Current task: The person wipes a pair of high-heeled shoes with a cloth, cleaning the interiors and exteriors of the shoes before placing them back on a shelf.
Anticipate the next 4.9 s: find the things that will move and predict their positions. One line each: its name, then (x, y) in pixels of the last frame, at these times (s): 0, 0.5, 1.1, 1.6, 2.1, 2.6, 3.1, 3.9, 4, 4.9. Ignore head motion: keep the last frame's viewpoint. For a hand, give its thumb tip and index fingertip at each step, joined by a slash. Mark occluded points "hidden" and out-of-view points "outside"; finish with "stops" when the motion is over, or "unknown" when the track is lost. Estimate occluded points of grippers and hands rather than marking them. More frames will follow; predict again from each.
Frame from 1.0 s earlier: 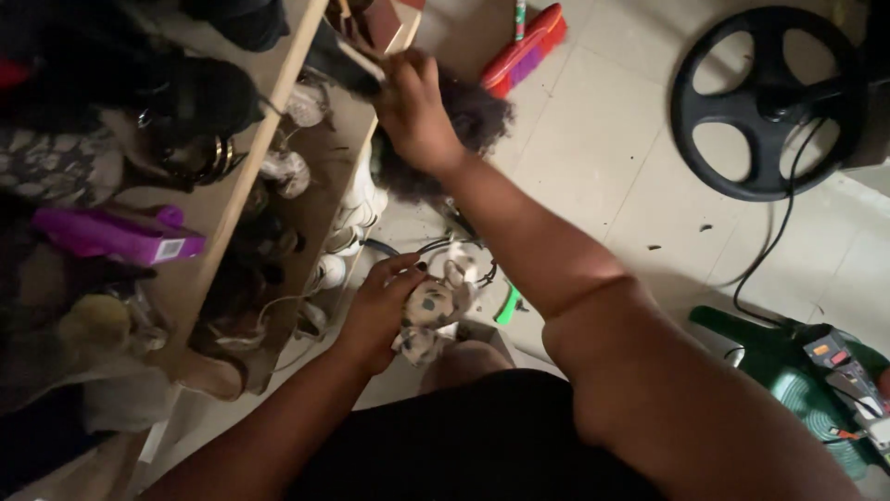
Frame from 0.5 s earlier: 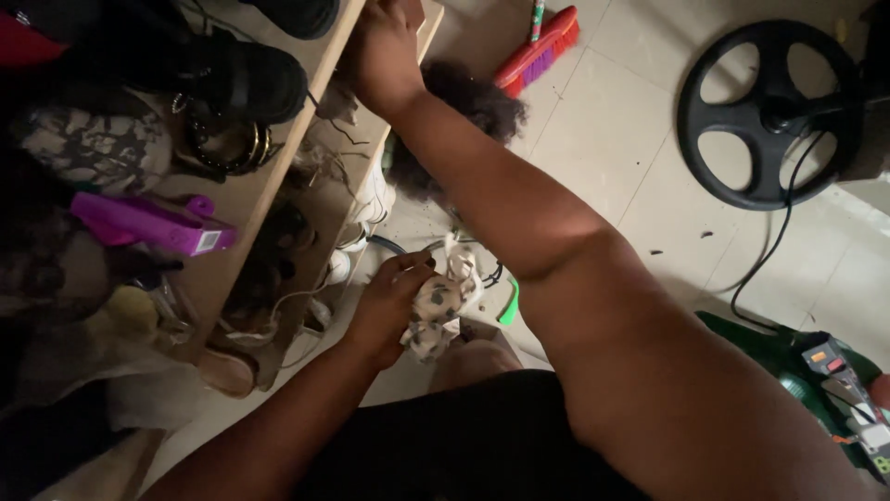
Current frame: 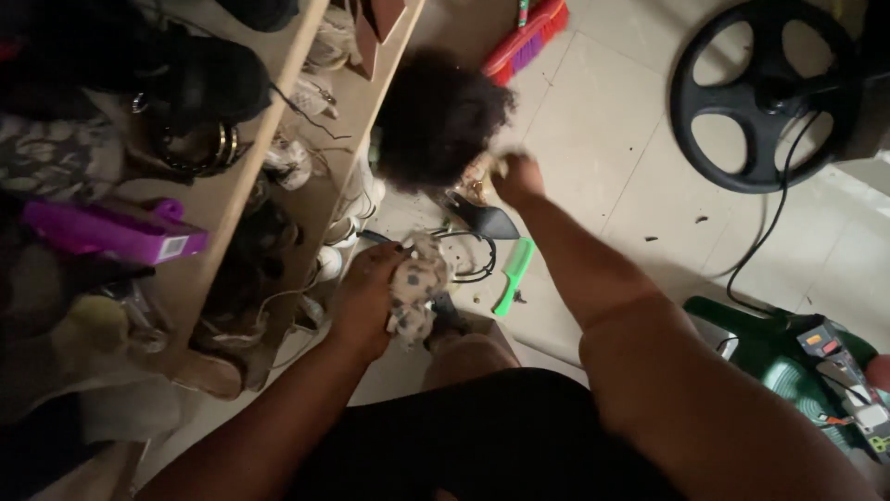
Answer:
spotted beige cloth: (416, 287) (412, 280) (412, 279) (430, 280) (426, 273) (438, 291) outside hidden hidden hidden
beige high-heeled shoe: (480, 218) (480, 218) (480, 218) (480, 218) (470, 240) (570, 165) hidden hidden hidden hidden
left hand: (397, 254)/(400, 247) (381, 254)/(376, 245) (400, 281)/(386, 247) (415, 281)/(401, 244) (408, 296)/(406, 245) (412, 277)/(417, 254) outside unknown
right hand: (489, 169)/(496, 156) (504, 233)/(501, 217) (489, 240)/(494, 227) (483, 230)/(501, 185) (461, 262)/(474, 239) (575, 177)/(587, 169) outside unknown

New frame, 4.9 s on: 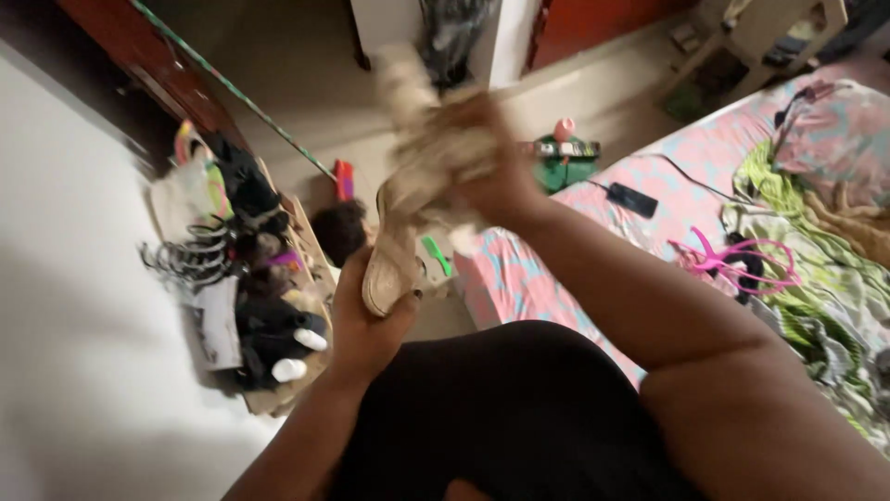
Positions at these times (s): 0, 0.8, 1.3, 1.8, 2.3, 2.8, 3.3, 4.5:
spotted beige cloth: (431, 132) (500, 218) (485, 219) (328, 305) (238, 367) (294, 234) (346, 276) (411, 318)
beige high-heeled shoe: (398, 230) (522, 312) (384, 350) (229, 398) (245, 403) (234, 360) (195, 290) (356, 223)
left hand: (409, 299)/(385, 251) (546, 381)/(518, 360) (402, 407)/(371, 374) (287, 449)/(249, 435) (295, 456)/(257, 444) (275, 408)/(224, 365) (170, 377)/(186, 324) (312, 309)/(345, 280)
right hand: (497, 140)/(469, 125) (497, 258)/(496, 195) (505, 204)/(506, 162) (345, 311)/(331, 281) (291, 360)/(270, 362) (305, 278)/(299, 177) (346, 284)/(342, 244) (356, 258)/(359, 253)

